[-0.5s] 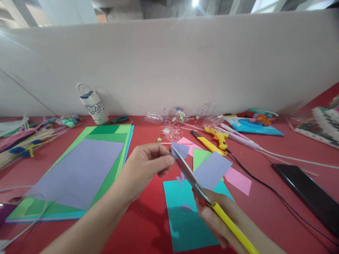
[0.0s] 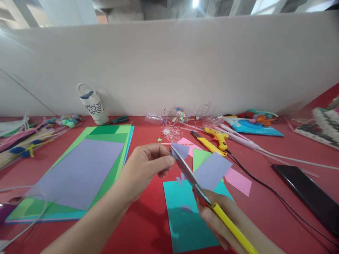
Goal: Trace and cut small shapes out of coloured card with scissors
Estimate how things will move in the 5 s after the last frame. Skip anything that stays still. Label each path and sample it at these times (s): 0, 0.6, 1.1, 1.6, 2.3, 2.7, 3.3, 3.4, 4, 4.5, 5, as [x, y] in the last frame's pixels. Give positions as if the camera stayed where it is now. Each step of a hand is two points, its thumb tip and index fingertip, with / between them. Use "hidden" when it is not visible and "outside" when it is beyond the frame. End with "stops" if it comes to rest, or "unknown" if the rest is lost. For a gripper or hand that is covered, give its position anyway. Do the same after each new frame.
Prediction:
yellow and red handled scissors: [204, 197] [201, 195] [205, 194] [206, 194] [206, 195] [206, 195] [205, 196] [205, 196] [205, 197] [206, 196] [223, 186]
small purple card star cutout: [180, 151] [179, 151] [183, 153] [182, 153] [181, 154] [181, 154] [181, 153] [181, 154] [181, 153] [180, 154] [203, 201]
left hand: [174, 159]/[170, 165] [171, 156]/[167, 163] [177, 159]/[173, 165] [180, 161]/[176, 170] [180, 162]/[175, 172] [180, 162]/[173, 172] [182, 163]/[178, 172] [183, 163]/[179, 172] [184, 162]/[179, 172] [182, 162]/[177, 169] [199, 209]/[197, 213]
right hand: [203, 207]/[208, 217] [198, 208]/[205, 214] [197, 211]/[206, 213] [203, 210]/[203, 214] [206, 207]/[204, 217] [203, 206]/[209, 217] [204, 209]/[205, 217] [202, 205]/[205, 218] [200, 202]/[203, 217] [199, 204]/[204, 217] [201, 191]/[212, 204]

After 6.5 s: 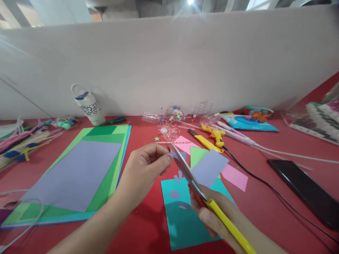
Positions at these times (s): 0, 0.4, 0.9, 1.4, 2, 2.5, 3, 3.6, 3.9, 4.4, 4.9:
yellow and red handled scissors: [201, 194] [200, 194] [200, 194] [200, 194] [200, 194] [200, 193] [201, 191] [201, 194] [202, 194] [207, 188] [220, 173]
small purple card star cutout: [176, 155] [176, 156] [175, 156] [175, 156] [175, 156] [176, 157] [177, 158] [178, 160] [178, 159] [180, 162] [199, 189]
left hand: [171, 156]/[168, 165] [172, 158]/[169, 165] [172, 158]/[168, 165] [173, 159]/[169, 166] [173, 157]/[169, 163] [172, 160]/[168, 164] [176, 161]/[174, 168] [177, 161]/[174, 171] [177, 161]/[174, 170] [180, 163]/[176, 170] [200, 183]/[198, 195]
right hand: [198, 207]/[202, 213] [196, 201]/[202, 212] [195, 200]/[202, 212] [194, 201]/[202, 211] [195, 203]/[204, 212] [196, 206]/[203, 210] [198, 205]/[203, 210] [195, 200]/[201, 213] [195, 200]/[202, 214] [197, 192]/[202, 205] [203, 185]/[220, 207]

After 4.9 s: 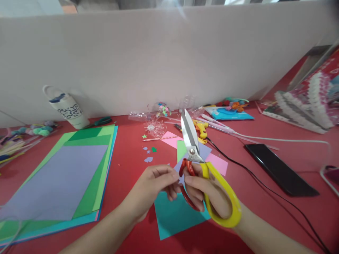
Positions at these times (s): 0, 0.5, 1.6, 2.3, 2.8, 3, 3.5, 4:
yellow and red handled scissors: [198, 162] [199, 159] [196, 161] [195, 158] [194, 153] [189, 157] [181, 164] [177, 165]
small purple card star cutout: [181, 180] [179, 178] [148, 151] [145, 152] stops
small purple card rectangle: [204, 152] [204, 152] [204, 152] [204, 152] [204, 152] [204, 152] [198, 153] [197, 154]
left hand: [180, 174]/[179, 186] [182, 177]/[177, 182] [140, 152]/[142, 156] [134, 157]/[145, 155] [147, 170]/[151, 169] [162, 183]/[164, 169] [167, 183]/[170, 174] [158, 200]/[166, 191]
right hand: [183, 175]/[199, 193] [186, 168]/[198, 188] [182, 167]/[189, 176] [183, 163]/[191, 174] [183, 161]/[193, 168] [181, 167]/[191, 170] [183, 169]/[188, 172] [179, 172]/[183, 172]

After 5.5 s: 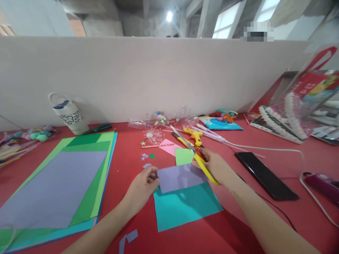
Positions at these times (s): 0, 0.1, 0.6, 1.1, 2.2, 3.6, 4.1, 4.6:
yellow and red handled scissors: [194, 153] [202, 148] [187, 157] [178, 158] stops
small purple card rectangle: [180, 177] [184, 166] [176, 159] [176, 153] stops
long pink card strip: [169, 147] [169, 147] [169, 147] [169, 147] [210, 169] [214, 169] [245, 196] [177, 207]
pink pencil: [158, 146] [158, 146] [158, 146] [158, 146] [219, 171] [219, 167] [239, 175] [215, 225]
left hand: [159, 181]/[161, 177] [158, 192]/[164, 184] [159, 237]/[171, 206] [154, 230]/[165, 200] [154, 228]/[163, 196] [155, 217]/[163, 195] [155, 215]/[162, 194] [148, 188]/[155, 182]
right hand: [193, 162]/[195, 160] [197, 156]/[199, 154] [194, 163]/[191, 157] [188, 160]/[183, 155] [207, 168]/[210, 167] [215, 168]/[215, 166] [227, 177]/[226, 169] [198, 223]/[199, 221]

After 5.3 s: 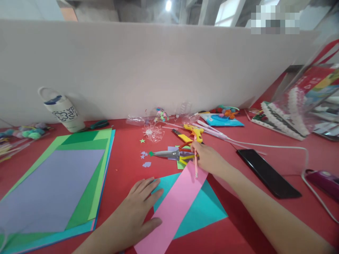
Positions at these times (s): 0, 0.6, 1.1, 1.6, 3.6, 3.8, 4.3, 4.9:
yellow and red handled scissors: [179, 155] [180, 139] [188, 136] stops
long pink card strip: [175, 205] [175, 205] [175, 205] [175, 205] [180, 185] [191, 176] [194, 176] [194, 173]
small light green card: [182, 164] [182, 164] [179, 161] [174, 156] [182, 149] stops
pink pencil: [196, 158] [189, 158] [190, 164] [221, 167] [211, 183] [197, 203] [193, 208] [201, 178]
left hand: [155, 218]/[164, 194] [155, 214]/[167, 199] [154, 209]/[167, 198] [153, 208]/[167, 200] [153, 203]/[162, 196] [154, 203]/[160, 200] [152, 203]/[161, 197] [155, 206]/[163, 201]
right hand: [199, 157]/[194, 153] [183, 154]/[184, 151] [190, 155]/[186, 160] [196, 157]/[201, 153] [183, 176]/[177, 178] [173, 189]/[164, 191] [176, 190]/[167, 193] [174, 176]/[170, 181]

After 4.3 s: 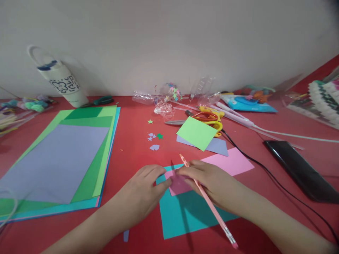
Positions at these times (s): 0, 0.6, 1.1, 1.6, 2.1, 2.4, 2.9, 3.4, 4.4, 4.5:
pink pencil: [208, 200] [224, 170] [209, 173] [216, 179] [216, 179] [214, 177] [215, 175] [218, 179] [218, 181] [216, 182]
left hand: [159, 188]/[169, 182] [162, 192]/[171, 187] [162, 200]/[173, 191] [157, 202]/[172, 191] stops
right hand: [188, 178]/[177, 180] [188, 164]/[181, 168] [184, 178]/[182, 179] [187, 182]/[187, 185] [187, 183]/[187, 186] [185, 176]/[186, 180] [183, 172]/[187, 177] [186, 177]/[190, 181] [185, 180]/[187, 183] [184, 179]/[185, 184]

